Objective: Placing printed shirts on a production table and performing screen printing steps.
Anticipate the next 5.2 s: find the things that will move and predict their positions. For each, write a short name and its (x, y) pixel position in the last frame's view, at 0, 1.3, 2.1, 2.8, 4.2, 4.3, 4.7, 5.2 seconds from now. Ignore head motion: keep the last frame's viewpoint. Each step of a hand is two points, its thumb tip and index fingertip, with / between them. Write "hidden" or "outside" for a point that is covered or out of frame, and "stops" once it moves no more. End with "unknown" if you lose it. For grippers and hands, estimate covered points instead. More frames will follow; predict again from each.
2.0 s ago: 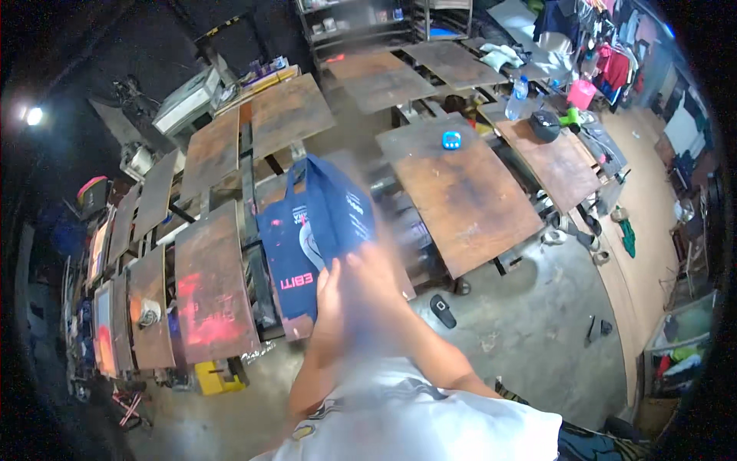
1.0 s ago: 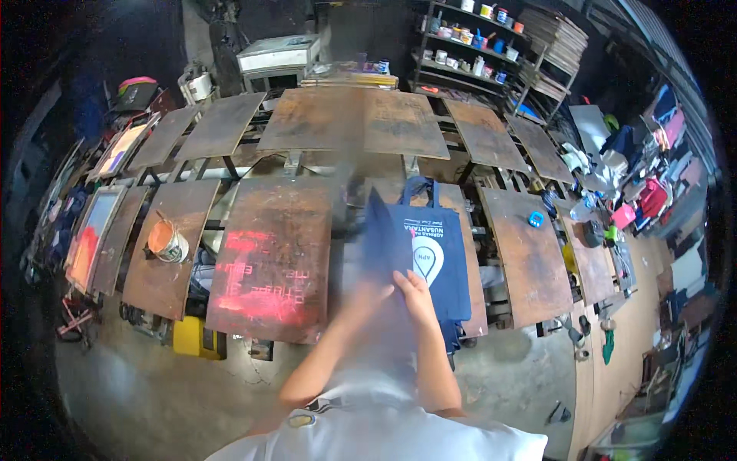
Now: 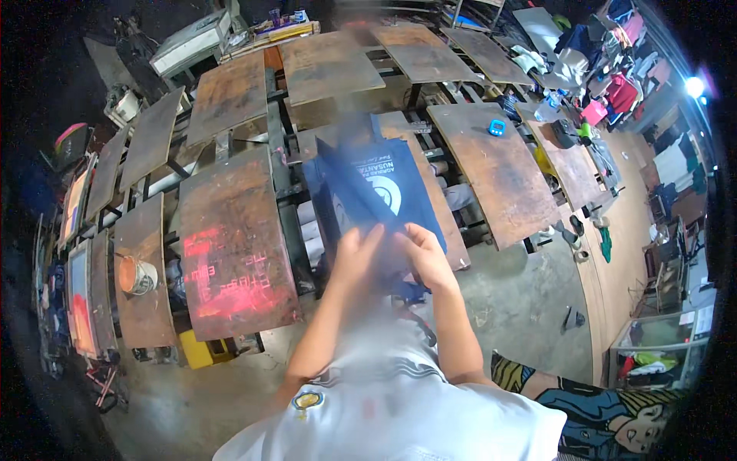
navy printed tote bag: (363, 207) (409, 221) (395, 208) (339, 219) (387, 211) (398, 210) (406, 262) (434, 262)
left hand: (380, 227)/(385, 233) (419, 248)/(415, 247) (428, 260)/(419, 244) (306, 247)/(315, 241) (388, 284)/(389, 277) (398, 282)/(399, 273) (409, 223)/(401, 205) (429, 234)/(424, 230)
right hand: (395, 235)/(390, 240) (432, 253)/(432, 245) (421, 245)/(414, 240) (377, 225)/(362, 204) (419, 208)/(416, 202) (425, 207)/(420, 213) (412, 240)/(426, 239) (439, 232)/(439, 220)

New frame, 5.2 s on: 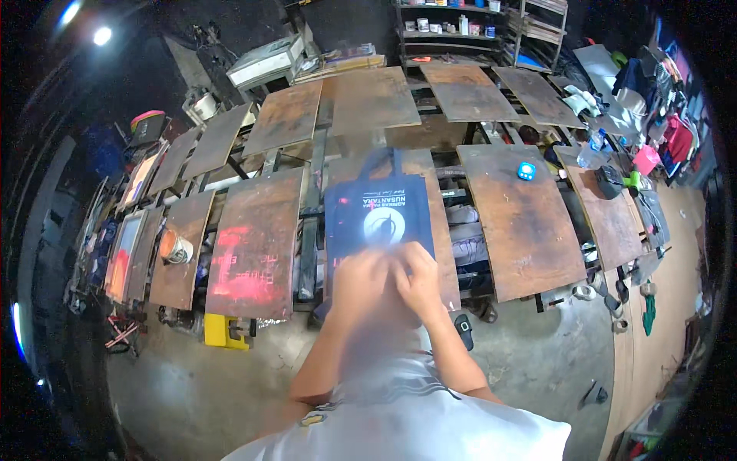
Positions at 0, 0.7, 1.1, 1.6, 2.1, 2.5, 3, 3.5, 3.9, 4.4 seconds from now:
navy printed tote bag: (383, 288) (387, 303) (384, 278) (319, 295) (287, 346) (238, 360) (270, 369) (291, 340) (344, 267) (384, 264)
left hand: (384, 261)/(381, 256) (388, 273)/(385, 273) (390, 304)/(384, 301) (308, 318)/(307, 325) (283, 370)/(277, 359) (214, 357)/(217, 354) (203, 336)/(211, 337) (216, 311)/(227, 313) (254, 272)/(251, 255) (335, 310)/(331, 300)
right hand: (395, 261)/(396, 249) (397, 274)/(396, 274) (402, 272)/(403, 265) (322, 345)/(337, 332) (303, 388)/(304, 381) (285, 411)/(288, 404) (347, 366)/(356, 361) (384, 304)/(399, 302) (476, 255)/(476, 252) (452, 300)/(456, 290)

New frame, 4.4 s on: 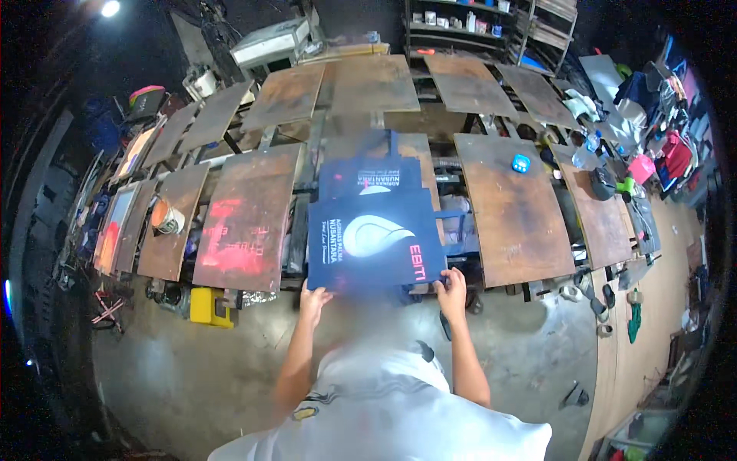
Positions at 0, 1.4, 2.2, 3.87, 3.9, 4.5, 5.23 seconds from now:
navy printed tote bag: (375, 242) (266, 245) (343, 224) (276, 225) (265, 219) (246, 242) (243, 247)
left hand: (323, 286)/(320, 276) (252, 236)/(254, 227) (272, 232)/(278, 228) (218, 233)/(211, 215) (210, 231)/(203, 213) (211, 269)/(202, 259) (209, 277)/(203, 277)
right hand: (440, 283)/(445, 273) (258, 203)/(256, 199) (429, 171)/(436, 177) (341, 238)/(355, 197) (332, 235)/(346, 195) (291, 276)/(297, 261) (288, 285)/(294, 268)

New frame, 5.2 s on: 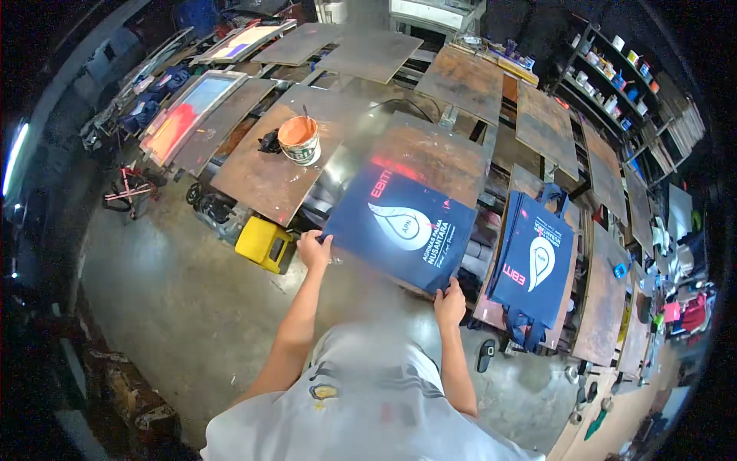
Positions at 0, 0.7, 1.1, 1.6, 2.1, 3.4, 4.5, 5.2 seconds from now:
navy printed tote bag: (400, 228) (387, 237) (396, 228) (398, 228) (393, 235) (380, 230) stops
left hand: (329, 237)/(320, 235) (316, 254)/(313, 247) (327, 227)/(328, 219) (325, 241)/(325, 237) (321, 243)/(321, 240) (309, 241)/(305, 240) (303, 240)/(292, 235) (351, 226)/(332, 211)
right hand: (439, 293)/(452, 278) (434, 302)/(445, 295) (431, 295)/(439, 292) (436, 287)/(446, 284) (432, 296)/(443, 293) (420, 292)/(432, 287) (412, 287)/(422, 282) (379, 254)/(392, 234)

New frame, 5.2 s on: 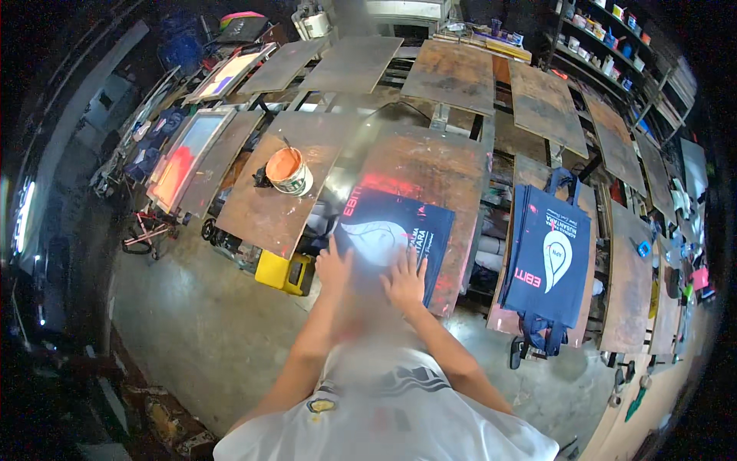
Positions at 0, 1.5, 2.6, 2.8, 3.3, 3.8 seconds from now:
navy printed tote bag: (389, 244) (384, 241) (385, 243) (381, 241) (378, 229) (378, 229)
left hand: (352, 250)/(331, 238) (338, 239)/(326, 244) (338, 288)/(330, 274) (299, 296)/(289, 285) (258, 320)/(249, 310) (223, 313)/(222, 308)
right hand: (382, 276)/(393, 253) (380, 265)/(399, 240) (387, 281)/(398, 272) (374, 276)/(390, 261) (340, 271)/(358, 253) (214, 307)/(209, 286)

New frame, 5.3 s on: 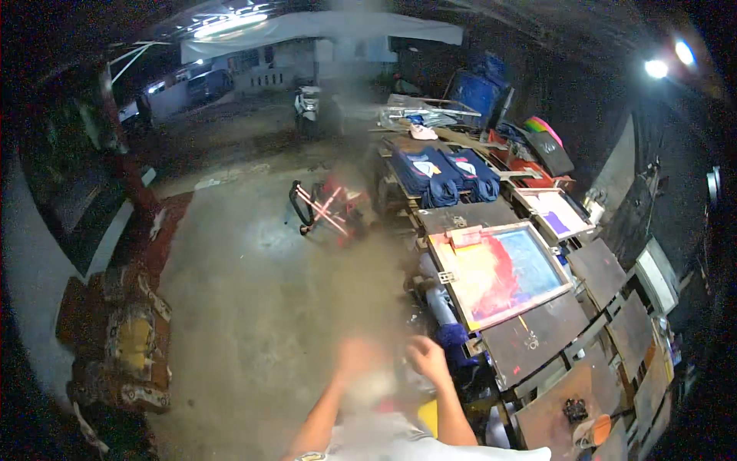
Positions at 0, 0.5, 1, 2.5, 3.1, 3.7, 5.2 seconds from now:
wooden printing screen with red ink: (501, 273) (499, 272) (494, 276) (503, 275) (552, 378) outside hidden
left hand: (377, 347)/(377, 347) (387, 304)/(390, 305) (421, 271)/(421, 271) (452, 222)/(449, 236) (500, 278)/(497, 293) (483, 425)/(468, 434) outside
right hand: (411, 349)/(413, 341) (474, 314)/(497, 316) (472, 314)/(489, 315) (484, 324)/(481, 335) (456, 432)/(455, 443) outside unknown

